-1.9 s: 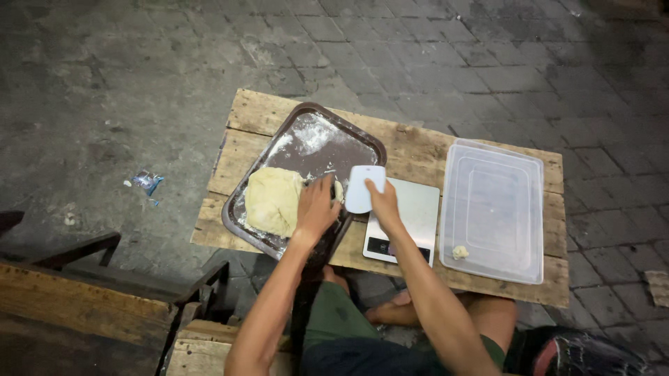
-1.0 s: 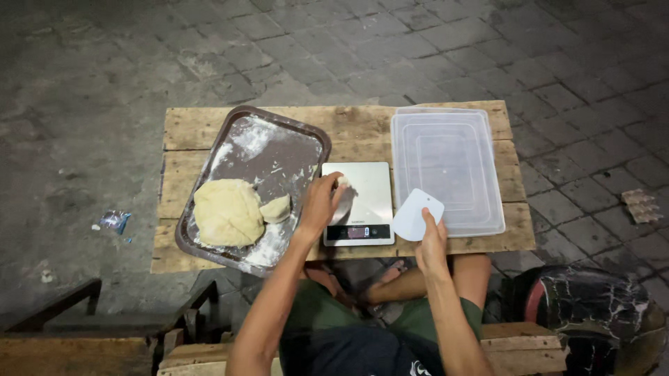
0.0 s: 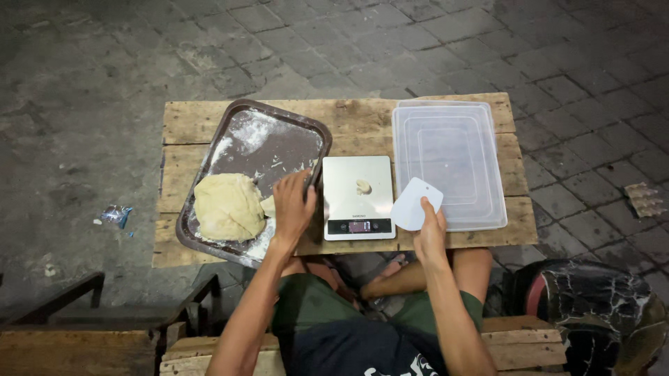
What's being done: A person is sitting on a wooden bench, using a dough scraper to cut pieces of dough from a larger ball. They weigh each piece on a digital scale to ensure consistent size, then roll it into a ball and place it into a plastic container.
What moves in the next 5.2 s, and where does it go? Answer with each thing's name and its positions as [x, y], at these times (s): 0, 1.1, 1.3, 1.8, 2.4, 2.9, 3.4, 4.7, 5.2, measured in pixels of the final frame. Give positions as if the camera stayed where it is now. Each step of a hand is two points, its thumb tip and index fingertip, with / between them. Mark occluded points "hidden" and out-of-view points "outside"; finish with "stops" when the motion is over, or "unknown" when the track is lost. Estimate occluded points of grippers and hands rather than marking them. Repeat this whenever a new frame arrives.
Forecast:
white plastic dough scraper: [416, 204] [290, 194] [277, 182] [320, 180] [445, 211] [457, 219] [454, 220] [452, 219] [473, 236]
tiny dough scrap: hidden hidden hidden hidden [311, 179] [353, 182] [355, 186] [355, 186] hidden
left hand: [313, 188]/[311, 172] [277, 205]/[281, 192] [286, 210]/[281, 198] [285, 194]/[287, 182] [311, 184]/[312, 174] [350, 184]/[354, 176] [351, 181]/[355, 167] [347, 178]/[344, 168] [367, 186]/[361, 179]
right hand: [422, 197]/[422, 194] [284, 188]/[287, 178] [276, 187]/[280, 180] [318, 169]/[324, 168] [455, 203]/[453, 201] [468, 215]/[464, 216] [467, 215]/[463, 216] [463, 214]/[465, 211] [485, 229]/[484, 229]

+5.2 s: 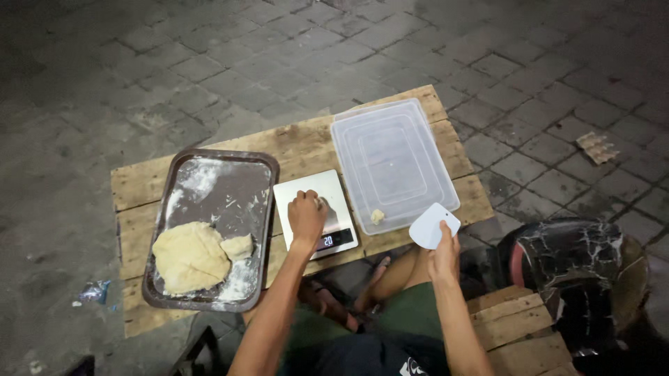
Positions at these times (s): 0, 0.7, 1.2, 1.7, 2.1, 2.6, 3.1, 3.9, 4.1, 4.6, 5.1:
white plastic dough scraper: [434, 226] [435, 217] [434, 215] [439, 217] [413, 210] [275, 232] [241, 228] [233, 224] [256, 219] [285, 224] [336, 234]
medium wedge of dough: [237, 248] [237, 248] [237, 248] [237, 248] [237, 248] [244, 243] [238, 234] [238, 246] stops
small dough piece: [318, 201] [328, 196] [353, 203] [376, 210] [393, 215] stops
left hand: [322, 203]/[315, 198] [337, 198]/[336, 191] [400, 215]/[402, 212] [402, 209]/[400, 212] [345, 213]/[345, 202] [242, 255]/[242, 237] [236, 242]/[235, 229] [245, 250]/[236, 238] [249, 259]/[235, 245] [255, 241]/[250, 229] [242, 223]/[233, 209]
right hand: [442, 217]/[443, 217] [443, 210]/[445, 210] [442, 210]/[446, 209] [446, 209]/[447, 210] [420, 210]/[419, 208] [269, 227]/[275, 219] [236, 229]/[241, 220] [226, 228]/[236, 219] [249, 214]/[260, 205] [280, 218]/[285, 221] [336, 228]/[337, 222]

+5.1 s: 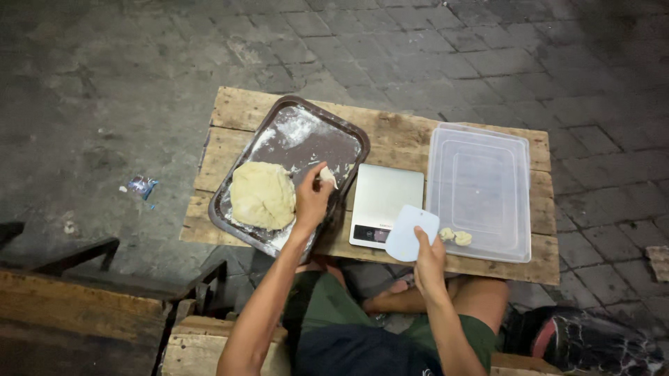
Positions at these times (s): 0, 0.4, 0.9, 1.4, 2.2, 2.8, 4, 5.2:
white plastic dough scraper: [412, 232] [485, 248] [506, 257] [505, 257] [505, 262] [459, 234] [338, 178] [453, 231]
small dough piece: [327, 175] [353, 179] [421, 202] [400, 194] [389, 192] stops
left hand: [329, 183]/[325, 167] [366, 189]/[355, 171] [433, 203]/[434, 195] [407, 195]/[409, 188] [378, 179]/[378, 177] [331, 200]/[320, 181] [318, 204]/[308, 189] [380, 195]/[381, 192]
right hand: [415, 226]/[416, 221] [495, 244]/[491, 242] [515, 253]/[511, 255] [515, 255]/[510, 258] [514, 260]/[512, 256] [466, 227]/[474, 225] [338, 171]/[346, 163] [460, 229]/[462, 224]

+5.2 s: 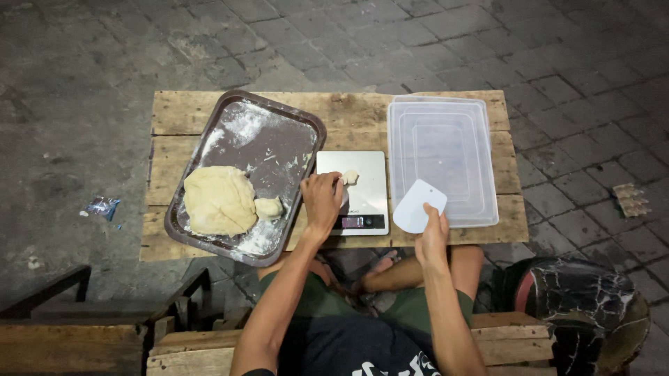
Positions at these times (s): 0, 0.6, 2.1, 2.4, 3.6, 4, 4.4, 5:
white plastic dough scraper: [419, 206] [433, 205] [486, 221] [495, 221] [341, 203] [318, 200] [301, 191] [279, 187]
medium wedge of dough: [269, 208] [269, 208] [269, 208] [269, 208] [277, 208] [274, 192] [281, 190] [269, 186]
small dough piece: [350, 178] [350, 178] [371, 171] [445, 199] [449, 209] stops
left hand: [341, 181]/[341, 178] [322, 181]/[325, 175] [367, 178]/[374, 171] [444, 202]/[450, 194] [284, 217]/[283, 185] [285, 194]/[271, 179] [287, 197]/[278, 180] [273, 195]/[272, 181]
right hand: [425, 203]/[427, 197] [441, 204]/[444, 196] [497, 219]/[493, 223] [507, 218]/[503, 221] [340, 197]/[346, 193] [317, 195]/[321, 190] [296, 187]/[301, 179] [273, 188]/[275, 178]

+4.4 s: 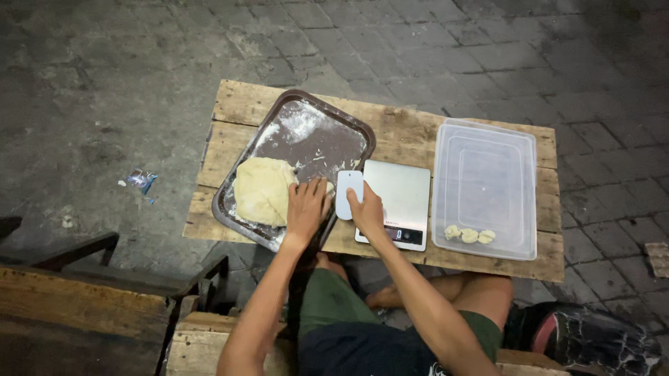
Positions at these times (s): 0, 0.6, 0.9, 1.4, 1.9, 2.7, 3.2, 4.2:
white plastic dough scraper: [349, 194] [330, 187] [327, 188] [321, 171] [400, 200] [470, 244] [475, 245] [464, 237]
medium wedge of dough: [328, 190] [316, 185] hidden hidden hidden [313, 203] stops
small dough piece: hidden hidden hidden hidden hidden [379, 183] [399, 191] [399, 193]
left hand: [332, 198]/[326, 180] [318, 194]/[318, 180] [317, 192]/[316, 180] [318, 204]/[315, 199] [325, 201]/[328, 174] [381, 186]/[381, 177] [395, 196]/[403, 185] [353, 191]/[349, 176]
right hand: [346, 189]/[350, 182] [325, 186]/[326, 178] [325, 186]/[327, 181] [319, 175]/[324, 171] [405, 192]/[405, 187] [478, 243]/[479, 237] [485, 245]/[483, 239] [471, 234]/[471, 228]

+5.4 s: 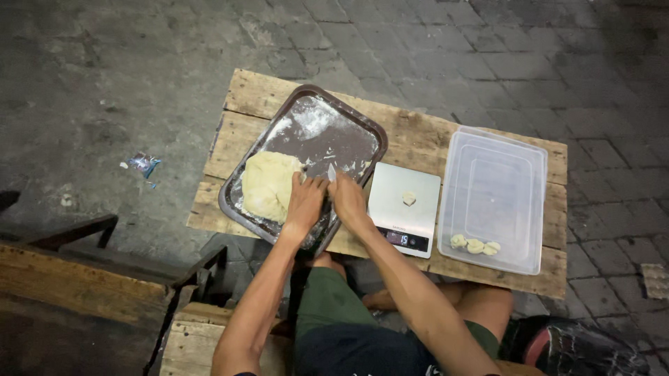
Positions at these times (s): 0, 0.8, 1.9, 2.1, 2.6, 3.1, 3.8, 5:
white plastic dough scraper: [331, 175] [423, 220] [477, 261] [480, 261] [483, 260] [483, 259] [489, 263] [527, 298]
small dough piece: [409, 198] [409, 198] [409, 198] [409, 198] [409, 198] [409, 198] [413, 196] [512, 251]
left hand: [319, 194]/[329, 185] [336, 184]/[338, 176] [395, 196]/[400, 189] [392, 192]/[396, 179] [381, 189]/[388, 174] [382, 187]/[392, 175] [400, 197]/[415, 197] [507, 255]/[508, 250]
right hand: [331, 182]/[331, 176] [430, 215]/[434, 211] [486, 260]/[486, 254] [490, 260]/[490, 253] [493, 258]/[493, 251] [492, 257]/[493, 249] [498, 264]/[501, 257] [540, 299]/[539, 297]

